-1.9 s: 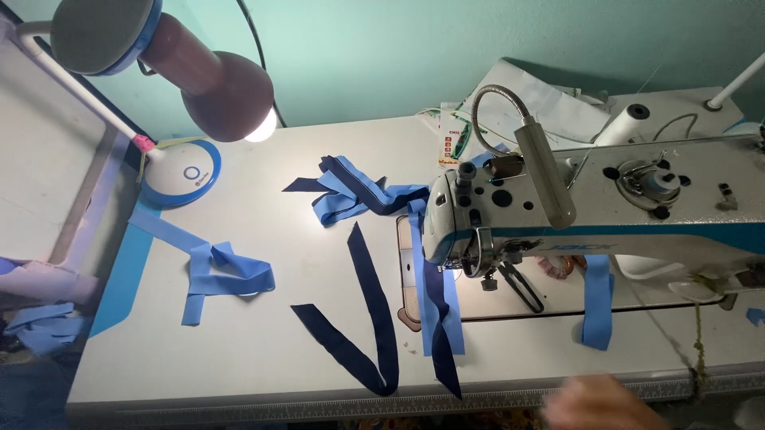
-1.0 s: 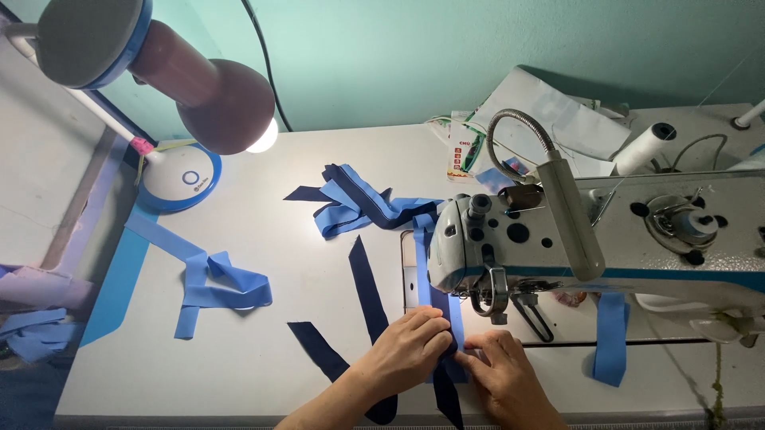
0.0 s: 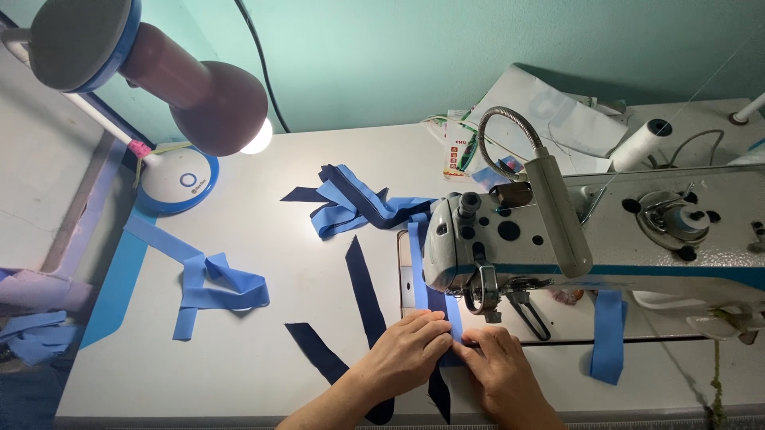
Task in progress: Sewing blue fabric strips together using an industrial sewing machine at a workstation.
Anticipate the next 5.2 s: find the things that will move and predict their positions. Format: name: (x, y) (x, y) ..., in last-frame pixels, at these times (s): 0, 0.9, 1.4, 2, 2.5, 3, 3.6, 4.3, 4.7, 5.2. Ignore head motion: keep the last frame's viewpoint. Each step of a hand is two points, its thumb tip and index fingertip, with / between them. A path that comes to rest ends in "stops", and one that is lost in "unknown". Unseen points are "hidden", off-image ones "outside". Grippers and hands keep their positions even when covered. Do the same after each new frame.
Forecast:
left hand: (446, 348)/(454, 339) (438, 334)/(448, 327) (444, 343)/(451, 332) (439, 338)/(451, 328) (442, 339)/(452, 328) (435, 333)/(453, 322) (436, 320)/(439, 319) stops
right hand: (463, 362)/(455, 338) (462, 359)/(455, 333) (463, 360)/(456, 331) (463, 356)/(454, 325) (460, 355)/(455, 323) (461, 355)/(453, 321) (467, 339)/(452, 315) (466, 333)/(449, 312) (463, 326)/(449, 306) (460, 326)/(449, 303)

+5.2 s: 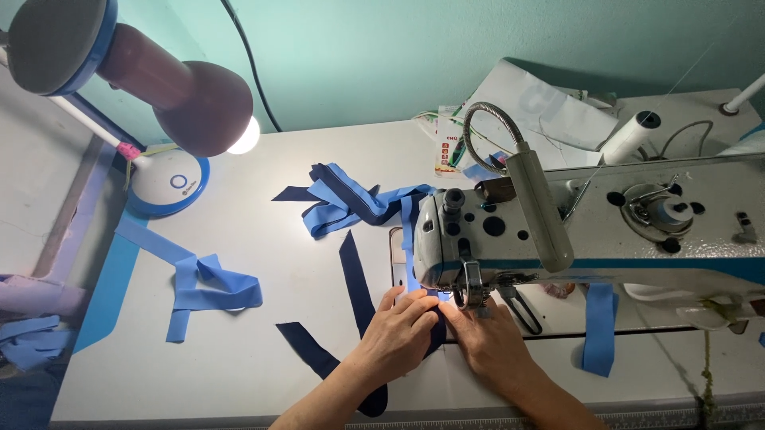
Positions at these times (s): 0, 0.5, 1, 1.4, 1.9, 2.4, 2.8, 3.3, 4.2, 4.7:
sewn chain of blue and navy strips: (406, 207) (406, 206) (406, 206) (408, 205) (402, 197) (339, 305) (355, 325) (336, 332) (336, 276) (388, 222)
light blue fabric strip: (183, 260) (183, 260) (183, 260) (183, 260) (183, 260) (183, 260) (183, 260) (183, 260) (183, 277) (191, 261)
left hand: (430, 322)/(436, 317) (430, 324)/(437, 316) (431, 323)/(438, 315) (421, 312)/(432, 305) (395, 196)/(395, 195) (316, 330)/(315, 330) (358, 392)/(363, 376) (325, 381)/(328, 370) (174, 327)/(168, 312) (185, 267)/(177, 264)
right hand: (453, 322)/(442, 299) (456, 318)/(443, 295) (456, 319)/(442, 294) (455, 321)/(450, 297) (461, 316)/(454, 294) (461, 321)/(452, 300) (434, 329)/(412, 304) (427, 341)/(408, 315) (333, 287)/(319, 287) (312, 288)/(295, 263)

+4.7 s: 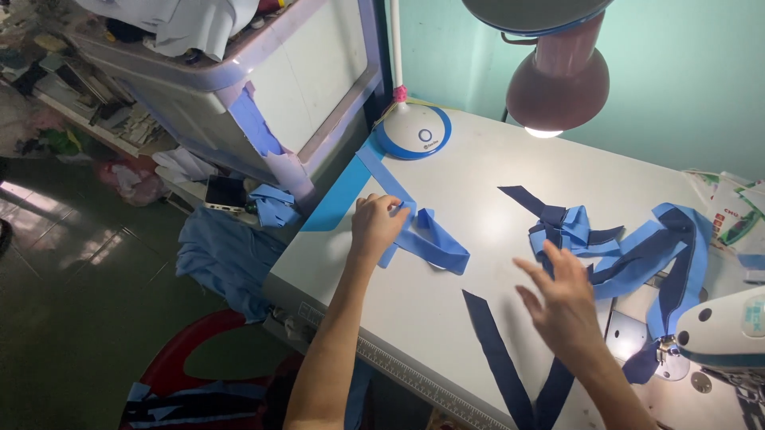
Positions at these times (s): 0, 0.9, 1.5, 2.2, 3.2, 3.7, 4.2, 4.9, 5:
navy fabric strip: (535, 416) (535, 416) (535, 416) (535, 416) (535, 416) (535, 416) (492, 358) (527, 310) (523, 308)
light blue fabric strip: (400, 205) (507, 222) (623, 387) (667, 425) outside outside outside outside outside
left hand: (405, 210)/(397, 204) (518, 199)/(516, 192) (629, 394)/(665, 376) outside outside outside (589, 394)/(610, 379) (555, 347)/(553, 332) (556, 344)/(554, 333)
right hand: (524, 288)/(521, 257) (498, 262)/(502, 241) (638, 399)/(626, 415) outside outside outside outside/(661, 426) outside/(650, 406) outside/(649, 406)

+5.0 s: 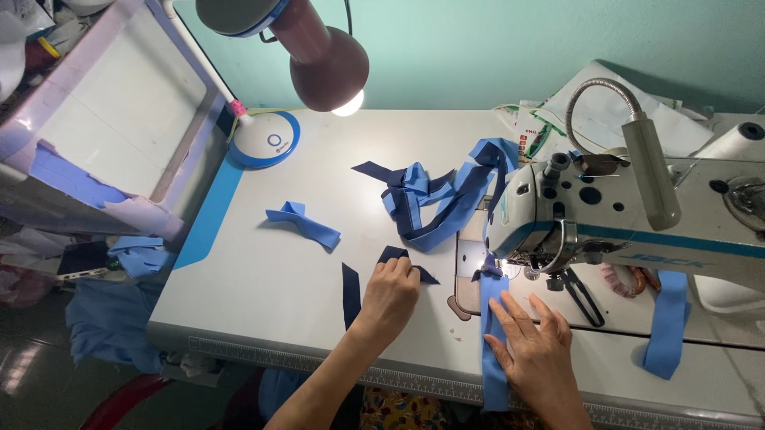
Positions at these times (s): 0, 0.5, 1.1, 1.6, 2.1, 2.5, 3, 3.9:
navy fabric strip: (397, 263) (376, 308) (542, 360) (523, 348) (516, 351) (520, 335) (511, 317) (508, 314)
light blue fabric strip: (494, 342) (499, 347) (505, 353) (504, 346) (504, 347) (504, 348) (508, 341) (507, 342)
left hand: (419, 282)/(416, 274) (465, 280)/(475, 277) (503, 293)/(505, 300) (491, 286)/(484, 292) (488, 288)/(487, 287) (497, 299)/(497, 295) (476, 301)/(498, 283) (477, 302)/(499, 272)
right hand: (488, 342)/(492, 303) (494, 354)/(501, 315) (499, 350)/(498, 317) (497, 351)/(498, 315) (497, 352)/(501, 317) (498, 353)/(503, 315) (500, 345)/(504, 308) (501, 330)/(505, 291)

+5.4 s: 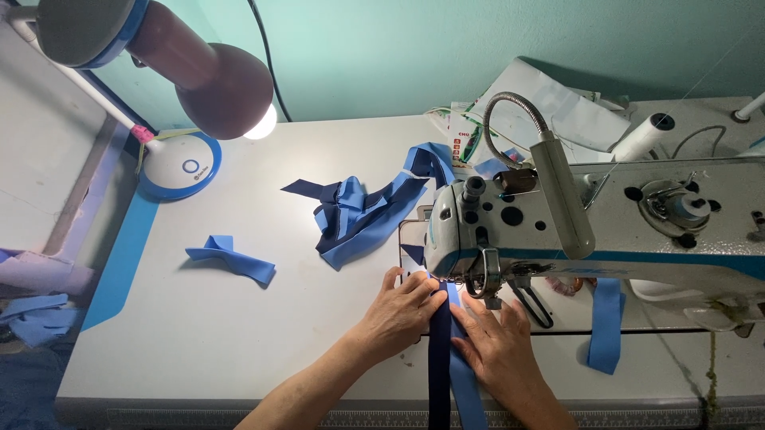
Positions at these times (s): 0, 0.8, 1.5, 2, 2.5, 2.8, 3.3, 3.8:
navy fabric strip: (439, 364) (440, 358) (446, 358) (443, 359) (440, 366) (441, 367) (422, 386) (378, 359)
left hand: (436, 321)/(445, 294) (438, 353)/(437, 355) (449, 358)/(445, 354) (449, 352)/(446, 347) (443, 354)/(444, 340) outside outside (328, 402)/(335, 395)
right hand: (454, 341)/(455, 305) (456, 354)/(453, 335) (458, 359)/(455, 337) (455, 359)/(453, 335) (461, 365)/(460, 336) (477, 424)/(474, 412) outside/(475, 429) (458, 367)/(470, 356)

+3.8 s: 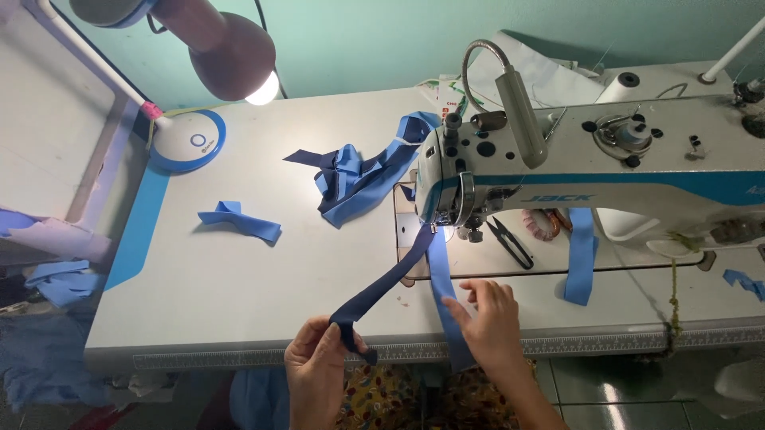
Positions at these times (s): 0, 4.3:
navy fabric strip: (377, 290) (468, 293)
left hand: (334, 326)/(340, 320) (389, 277)/(409, 268)
right hand: (450, 304)/(461, 296) (473, 378)/(458, 364)

